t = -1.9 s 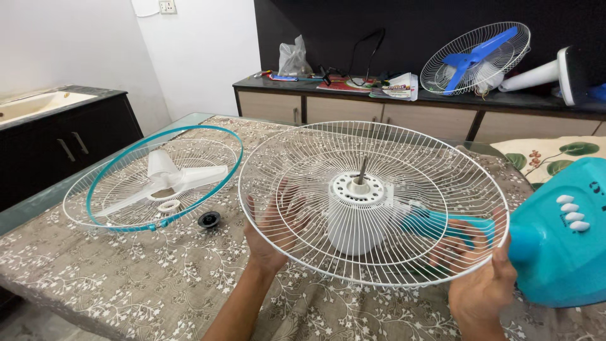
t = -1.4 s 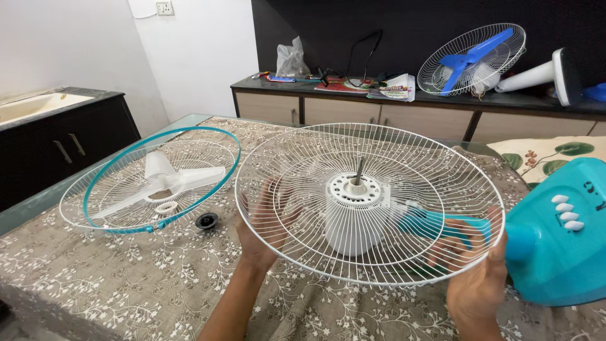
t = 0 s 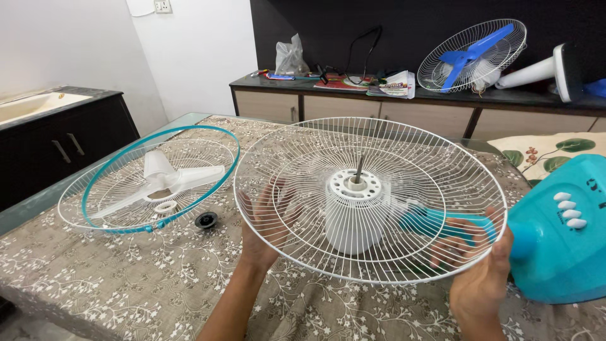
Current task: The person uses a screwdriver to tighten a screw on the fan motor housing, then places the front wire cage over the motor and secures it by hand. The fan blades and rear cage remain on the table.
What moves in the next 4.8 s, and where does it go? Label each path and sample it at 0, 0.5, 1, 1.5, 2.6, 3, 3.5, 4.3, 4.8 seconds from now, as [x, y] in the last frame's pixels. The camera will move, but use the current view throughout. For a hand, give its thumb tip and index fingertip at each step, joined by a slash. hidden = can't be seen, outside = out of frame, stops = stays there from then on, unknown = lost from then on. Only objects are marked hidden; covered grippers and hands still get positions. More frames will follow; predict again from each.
white plastic lock nut: [166, 207] [166, 207] [166, 207] [166, 207] [166, 207] [166, 207] [164, 203] [185, 170] [294, 139]
left hand: [239, 194]/[278, 179] [230, 200]/[269, 175] [245, 197]/[286, 182] [240, 198]/[281, 180] [259, 205]/[273, 195] [250, 210]/[248, 212] [161, 201]/[166, 197] [179, 170]/[180, 164] [283, 132]/[288, 115]
right hand: [503, 241]/[491, 210] [500, 243]/[488, 203] [516, 245]/[502, 209] [502, 244]/[494, 211] [438, 249]/[430, 253] [379, 271]/[387, 260] [369, 278]/[376, 258] [369, 282]/[373, 264] [335, 258]/[346, 260]

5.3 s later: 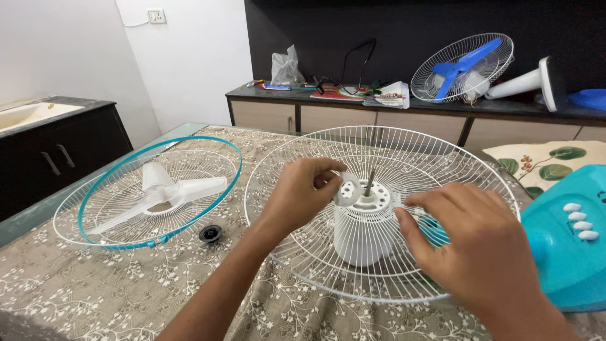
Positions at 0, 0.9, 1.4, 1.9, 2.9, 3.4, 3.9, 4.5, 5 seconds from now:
white wire fan cage: [371, 203] [371, 203] [360, 195] [338, 168] [372, 211] [386, 203] [398, 216] [413, 228] [414, 233]
teal fan body with white motor: [492, 242] [484, 236] [474, 225] [473, 181] [495, 213] [495, 210] [499, 214] [506, 222] [514, 222]
white plastic lock nut: [347, 189] [259, 153] [249, 174] [240, 194] [260, 213] [269, 207] [279, 211] [286, 219] [287, 221]
left hand: [336, 183]/[341, 169] [271, 150]/[262, 152] [256, 201]/[272, 198] [246, 195]/[247, 183] [263, 219]/[268, 198] [275, 213]/[275, 192] [285, 219]/[285, 195] [295, 229]/[294, 202] [295, 230]/[291, 205]
right hand: [407, 223]/[419, 210] [462, 253]/[463, 217] [448, 236]/[457, 213] [437, 185]/[446, 168] [464, 221]/[467, 199] [464, 220]/[469, 196] [468, 219]/[473, 193] [472, 222]/[479, 194] [578, 212]/[527, 210]

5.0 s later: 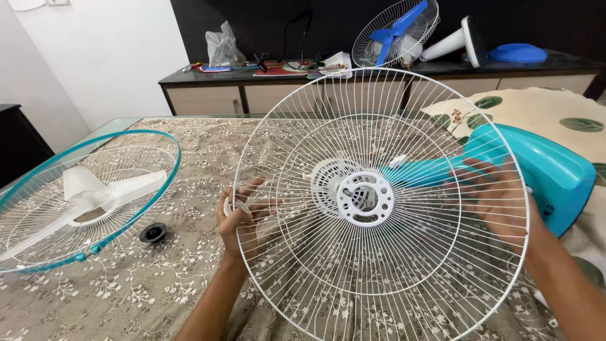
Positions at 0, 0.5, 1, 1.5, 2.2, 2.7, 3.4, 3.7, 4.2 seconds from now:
white wire fan cage: [368, 199] [365, 208] [359, 210] [353, 209] [346, 175] [354, 161] [353, 169] stops
teal fan body with white motor: [452, 171] [452, 171] [452, 171] [451, 172] [453, 167] [457, 162] [465, 161] [452, 166] [452, 166]
white plastic lock nut: [237, 207] [254, 208] [306, 208] [305, 206] [305, 207] [305, 207] [300, 209] [298, 209] [293, 204]
left hand: [247, 215]/[240, 190] [236, 194]/[270, 189] [302, 199]/[327, 210] [312, 193]/[336, 199] [299, 194]/[321, 195] [298, 193]/[319, 193] [294, 195]/[312, 193] [275, 195]/[309, 186] [271, 195]/[306, 186]
right hand: [505, 157]/[464, 161] [492, 209]/[460, 195] [482, 214]/[459, 192] [483, 213]/[463, 181] [466, 186]/[458, 156] [469, 177]/[459, 154] [478, 171]/[450, 167] [489, 161]/[486, 156] [294, 215]/[295, 199]

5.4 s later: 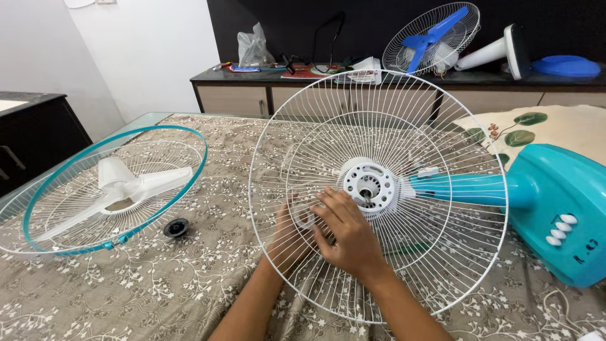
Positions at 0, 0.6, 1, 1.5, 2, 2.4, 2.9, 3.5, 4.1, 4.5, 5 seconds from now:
white wire fan cage: [369, 189] [370, 190] [369, 189] [369, 189] [370, 190] [372, 190] [370, 185] [372, 175] stops
white plastic lock nut: [305, 219] [248, 174] [343, 206] [343, 208] [340, 207] [334, 217] [392, 200] [384, 191] [404, 182] stops
left hand: [291, 197]/[316, 200] [253, 167]/[255, 170] [347, 208]/[348, 192] [226, 183]/[232, 182] [328, 211]/[335, 215] [342, 223]/[344, 230] [345, 216]/[354, 215] [312, 190]/[352, 194] [310, 190]/[350, 193] stops
right hand: [313, 226]/[313, 208] [312, 225]/[317, 203] [338, 215]/[353, 192] [339, 211]/[341, 198] [337, 213]/[340, 195] [334, 214]/[334, 203] [351, 206]/[395, 192] [352, 196]/[386, 163] [369, 198]/[400, 164] [381, 199]/[403, 168] [377, 199]/[403, 169]

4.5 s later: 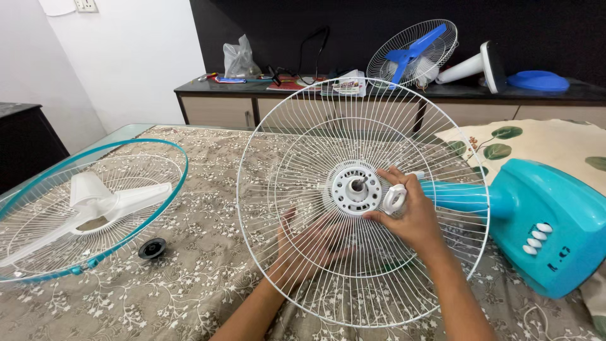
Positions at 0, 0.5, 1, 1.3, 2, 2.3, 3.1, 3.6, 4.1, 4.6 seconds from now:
white plastic lock nut: [394, 198] [391, 199] [365, 184] [361, 185] stops
right hand: [365, 214]/[386, 183] [361, 215]/[386, 184] [350, 193]/[368, 169] [350, 196]/[367, 155] [357, 207]/[361, 174] [359, 204]/[360, 175] [360, 209]/[362, 178] [361, 207]/[362, 176] [361, 206]/[365, 172] [358, 202]/[375, 186]

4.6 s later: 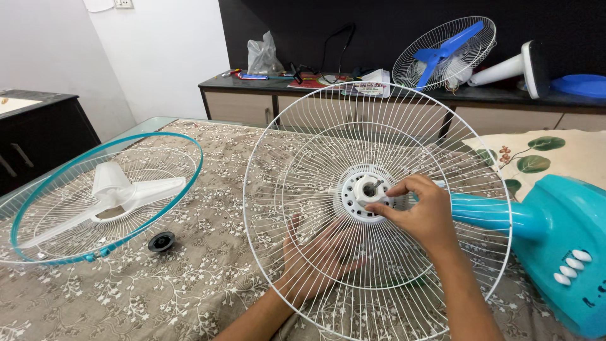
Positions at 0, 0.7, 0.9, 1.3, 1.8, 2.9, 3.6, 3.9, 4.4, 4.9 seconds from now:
right hand: [369, 212]/[389, 196] [357, 211]/[383, 194] [358, 211]/[387, 197] [360, 215]/[384, 187] [355, 220]/[374, 176] [355, 216]/[387, 190] [352, 221]/[373, 181] [354, 215]/[387, 190] [356, 214]/[387, 194] [355, 217]/[380, 182]

